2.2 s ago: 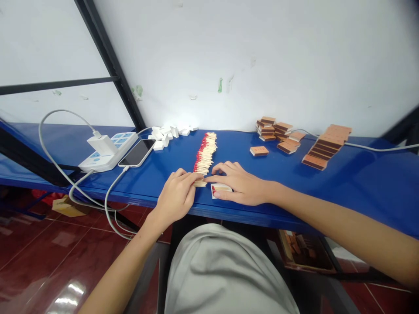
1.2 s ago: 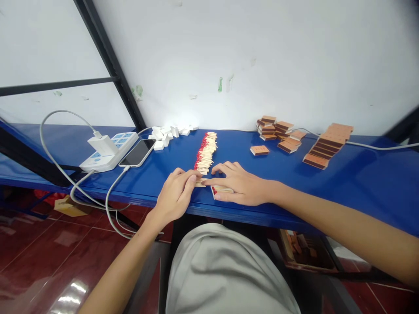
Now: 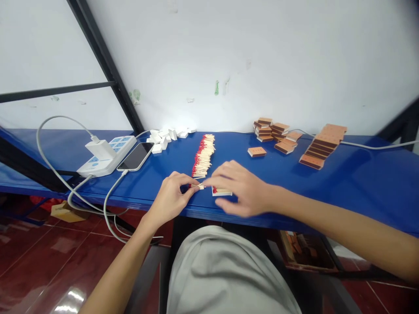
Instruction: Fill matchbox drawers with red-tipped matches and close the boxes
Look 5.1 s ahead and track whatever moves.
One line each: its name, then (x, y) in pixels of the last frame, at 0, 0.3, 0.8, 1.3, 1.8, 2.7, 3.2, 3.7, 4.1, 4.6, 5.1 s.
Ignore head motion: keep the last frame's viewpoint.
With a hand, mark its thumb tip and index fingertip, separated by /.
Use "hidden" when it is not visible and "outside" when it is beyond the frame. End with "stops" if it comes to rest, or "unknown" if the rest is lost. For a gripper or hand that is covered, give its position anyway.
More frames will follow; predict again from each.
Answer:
small bunch of red-tipped matches: (200, 187) (201, 186) (199, 188) (200, 187) (200, 187) (195, 187) (198, 180) (221, 184) hidden hidden hidden
left hand: (199, 186)/(201, 189) (199, 186)/(201, 188) (197, 185)/(201, 188) (200, 188)/(203, 191) (198, 187)/(203, 191) (194, 189)/(191, 194) (188, 185)/(195, 187) (220, 186)/(220, 190) (218, 191)/(219, 181) (214, 189)/(212, 197) (214, 190)/(211, 193)

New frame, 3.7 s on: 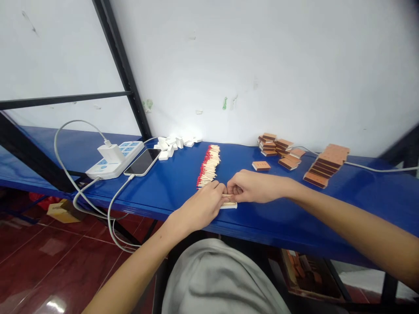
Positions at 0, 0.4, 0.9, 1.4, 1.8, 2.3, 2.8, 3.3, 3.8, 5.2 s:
left hand: (225, 197)/(225, 202) (223, 203)/(224, 193) (219, 200)/(217, 208) (220, 202)/(216, 204) (221, 206)/(222, 205) (219, 208)/(222, 194) (217, 209)/(221, 195) (206, 205)/(209, 191) (204, 205)/(205, 189) (204, 205)/(209, 193)
right hand: (230, 201)/(238, 203) (233, 199)/(233, 196) (234, 198)/(234, 201) (228, 198)/(227, 201) (227, 200)/(229, 203) (227, 198)/(231, 200) (224, 196)/(225, 195) (224, 197)/(220, 193) (224, 216)/(216, 194) (221, 215)/(208, 188)

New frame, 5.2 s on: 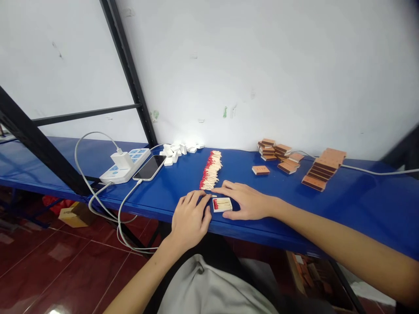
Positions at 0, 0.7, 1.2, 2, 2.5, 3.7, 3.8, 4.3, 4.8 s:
right hand: (223, 216)/(211, 191) (222, 215)/(211, 190) (223, 214)/(212, 193) (224, 214)/(213, 197) (224, 214)/(213, 198) (225, 214)/(213, 196) (225, 214)/(213, 196) (228, 210)/(225, 202) (224, 212)/(212, 194)

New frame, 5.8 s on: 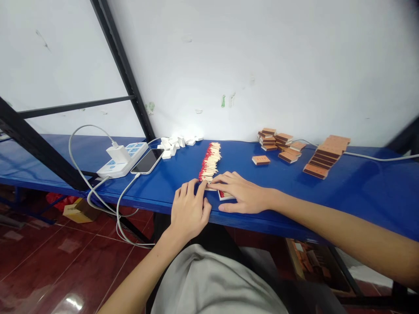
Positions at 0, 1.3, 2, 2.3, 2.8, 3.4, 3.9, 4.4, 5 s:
left hand: (204, 197)/(207, 182) (205, 198)/(205, 179) (205, 198)/(207, 184) (205, 198)/(208, 185) (204, 198)/(209, 185) (203, 198)/(209, 186) (206, 200)/(212, 190) stops
right hand: (218, 210)/(207, 189) (220, 209)/(208, 190) (222, 207)/(208, 191) (221, 208)/(206, 190) (222, 208)/(207, 187) (221, 206)/(208, 189) (221, 204)/(209, 190) (225, 198)/(209, 191) (225, 199)/(209, 192)

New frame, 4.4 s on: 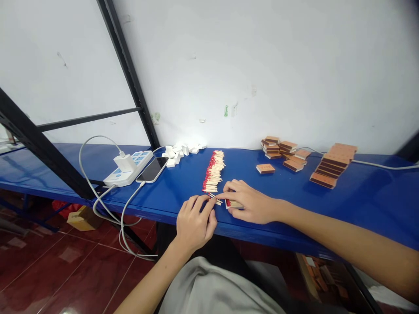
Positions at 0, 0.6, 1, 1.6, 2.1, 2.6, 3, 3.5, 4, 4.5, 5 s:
white matchbox drawer: (234, 204) (234, 204) (234, 204) (234, 204) (234, 204) (234, 204) (233, 200) (227, 202) (223, 208) (222, 206) (220, 204)
small bunch of red-tipped matches: (215, 200) (214, 199) (214, 199) (214, 200) (214, 199) (214, 202) (214, 202) (214, 199) (223, 204) hidden hidden
orange matchbox sleeve: (265, 168) (265, 168) (265, 168) (265, 168) (265, 168) (265, 168) (265, 168) (265, 168) (265, 168) (265, 168) (253, 183)
left hand: (212, 210)/(216, 199) (211, 211)/(215, 200) (211, 210)/(214, 200) (211, 211)/(215, 202) (208, 204)/(212, 195) (211, 200)/(214, 200) (209, 201)/(209, 207) (209, 199)/(211, 204) (217, 202)/(219, 204) (216, 210)/(218, 201) (218, 210)/(218, 205)
right hand: (230, 209)/(214, 200) (230, 209)/(214, 201) (230, 209)/(215, 201) (231, 208)/(216, 200) (230, 207)/(219, 201) (229, 208)/(214, 197) (231, 205)/(220, 189) (231, 209)/(218, 188) (226, 214)/(221, 203) (227, 214)/(221, 206) (256, 172)/(250, 160)

